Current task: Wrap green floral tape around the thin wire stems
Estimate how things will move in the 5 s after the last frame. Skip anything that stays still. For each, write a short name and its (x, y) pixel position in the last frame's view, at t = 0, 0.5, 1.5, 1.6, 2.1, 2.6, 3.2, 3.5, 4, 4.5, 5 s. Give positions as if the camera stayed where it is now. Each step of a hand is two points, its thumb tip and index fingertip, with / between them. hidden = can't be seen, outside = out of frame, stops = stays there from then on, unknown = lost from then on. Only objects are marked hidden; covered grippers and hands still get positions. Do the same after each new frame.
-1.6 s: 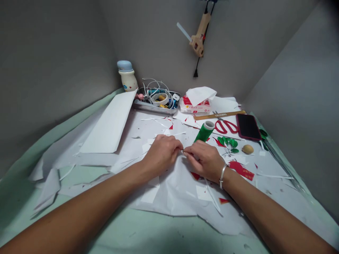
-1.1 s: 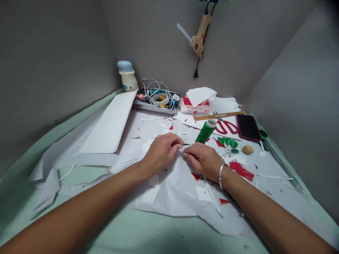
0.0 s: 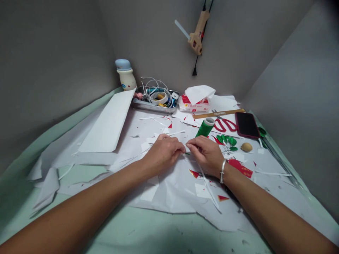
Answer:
thin green-wrapped wire stem: (186, 153) (183, 145) (186, 153) (187, 151) (182, 145) (185, 148) (183, 150) (187, 151) (184, 150) (184, 142) (187, 148)
left hand: (181, 151)/(185, 154) (177, 145)/(182, 147) (180, 149)/(185, 153) (180, 149)/(185, 151) (176, 145)/(181, 147) (179, 149)/(184, 150) (178, 150)/(182, 151) (181, 151)/(186, 152) (179, 150)/(183, 152) (178, 144)/(182, 145) (180, 149)/(186, 151)
right hand: (190, 146)/(186, 149) (185, 156)/(182, 157) (190, 147)/(186, 149) (191, 146)/(187, 148) (185, 156)/(182, 157) (189, 148)/(186, 151) (187, 153)/(184, 154) (190, 146)/(187, 148) (188, 150)/(185, 152) (186, 154)/(183, 156) (190, 147)/(186, 150)

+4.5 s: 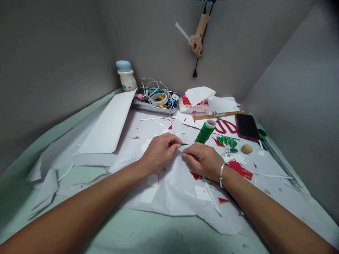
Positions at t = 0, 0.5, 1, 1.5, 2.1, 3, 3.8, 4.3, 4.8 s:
thin green-wrapped wire stem: (184, 144) (187, 150) (183, 149) (186, 146) (187, 154) (184, 148) (184, 146) (188, 154) (183, 151)
left hand: (178, 145)/(182, 146) (180, 150)/(186, 152) (178, 148)/(183, 150) (179, 147)/(184, 148) (182, 152)/(187, 154) (179, 149)/(184, 147) (178, 146)/(182, 148) (183, 154)/(187, 156) (179, 151)/(182, 153)
right hand: (187, 156)/(183, 158) (190, 148)/(187, 151) (186, 156)/(183, 156) (187, 152)/(184, 154) (190, 146)/(187, 149) (186, 158)/(184, 159) (185, 157)/(182, 158) (191, 147)/(187, 149) (187, 154)/(183, 154)

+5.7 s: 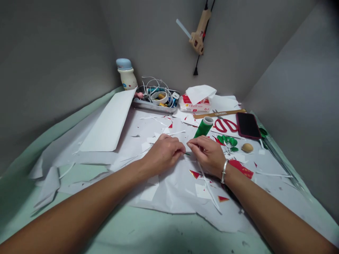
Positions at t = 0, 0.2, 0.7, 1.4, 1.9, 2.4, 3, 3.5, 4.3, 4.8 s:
thin green-wrapped wire stem: (186, 153) (187, 146) (188, 152) (188, 154) (182, 146) (185, 143) (187, 146) (188, 153) (188, 148) (186, 153)
left hand: (182, 152)/(185, 155) (183, 147)/(185, 149) (183, 152)/(186, 154) (182, 153)/(186, 156) (177, 147)/(180, 149) (180, 144)/(183, 146) (182, 147)/(185, 148) (183, 153)/(186, 155) (185, 149)/(187, 150) (182, 151)/(185, 154)
right hand: (191, 145)/(188, 148) (188, 149)/(185, 151) (191, 145)/(188, 147) (191, 146)/(188, 148) (186, 155)/(182, 155) (186, 153)/(183, 155) (189, 149)/(185, 151) stops

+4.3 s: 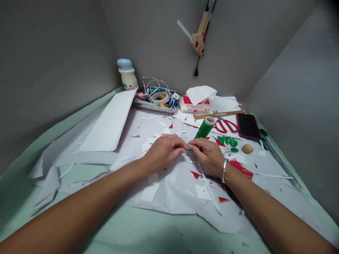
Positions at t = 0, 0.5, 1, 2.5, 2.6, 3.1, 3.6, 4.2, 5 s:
thin green-wrapped wire stem: (188, 149) (187, 153) (184, 147) (184, 150) (187, 153) (184, 145) (189, 149) (187, 144) (186, 142)
left hand: (185, 150)/(187, 151) (182, 152)/(185, 154) (178, 147)/(181, 149) (180, 150)/(184, 152) (182, 152)/(186, 154) (178, 146)/(181, 147) (185, 149)/(187, 150) (185, 146)/(186, 146) (183, 144)/(186, 143)
right hand: (190, 147)/(187, 149) (190, 148)/(187, 150) (185, 157)/(182, 157) (187, 153)/(185, 154) (190, 147)/(187, 150) (185, 157)/(183, 158) (191, 146)/(188, 144) stops

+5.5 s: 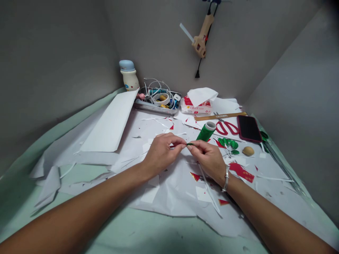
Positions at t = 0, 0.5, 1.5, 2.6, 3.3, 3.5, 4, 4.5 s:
thin green-wrapped wire stem: (187, 145) (185, 142) (184, 144) (190, 150) (190, 148) (186, 147) (189, 147) (191, 154)
left hand: (183, 145)/(188, 145) (181, 144)/(184, 146) (180, 146)/(183, 148) (185, 151)/(189, 152) (185, 148)/(188, 150) (180, 148)/(183, 149) (184, 147)/(187, 149) (187, 153)/(189, 155)
right hand: (189, 147)/(187, 147) (187, 154)/(181, 155) (187, 158)/(183, 160) (192, 149)/(188, 150) (190, 152)/(186, 153) (187, 161)/(183, 160) (190, 154)/(186, 155) (194, 147)/(190, 149)

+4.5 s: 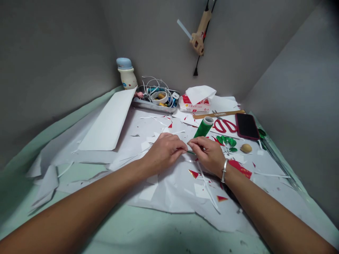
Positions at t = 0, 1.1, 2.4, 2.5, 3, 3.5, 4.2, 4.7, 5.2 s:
thin green-wrapped wire stem: (189, 152) (184, 147) (183, 144) (184, 149) (185, 142) (188, 147) (189, 149) (188, 153) (188, 143)
left hand: (184, 151)/(187, 152) (179, 146)/(182, 148) (178, 145)/(181, 146) (179, 148)/(182, 150) (179, 143)/(181, 144) (184, 147)/(186, 148) (185, 149)/(188, 150) (183, 151)/(186, 153) (182, 144)/(185, 144)
right hand: (192, 145)/(188, 147) (186, 155)/(183, 155) (185, 157)/(182, 157) (188, 153)/(184, 153) (185, 157)/(182, 158) (190, 148)/(186, 150) (190, 146)/(188, 149) (189, 148)/(186, 149) (190, 146)/(187, 144)

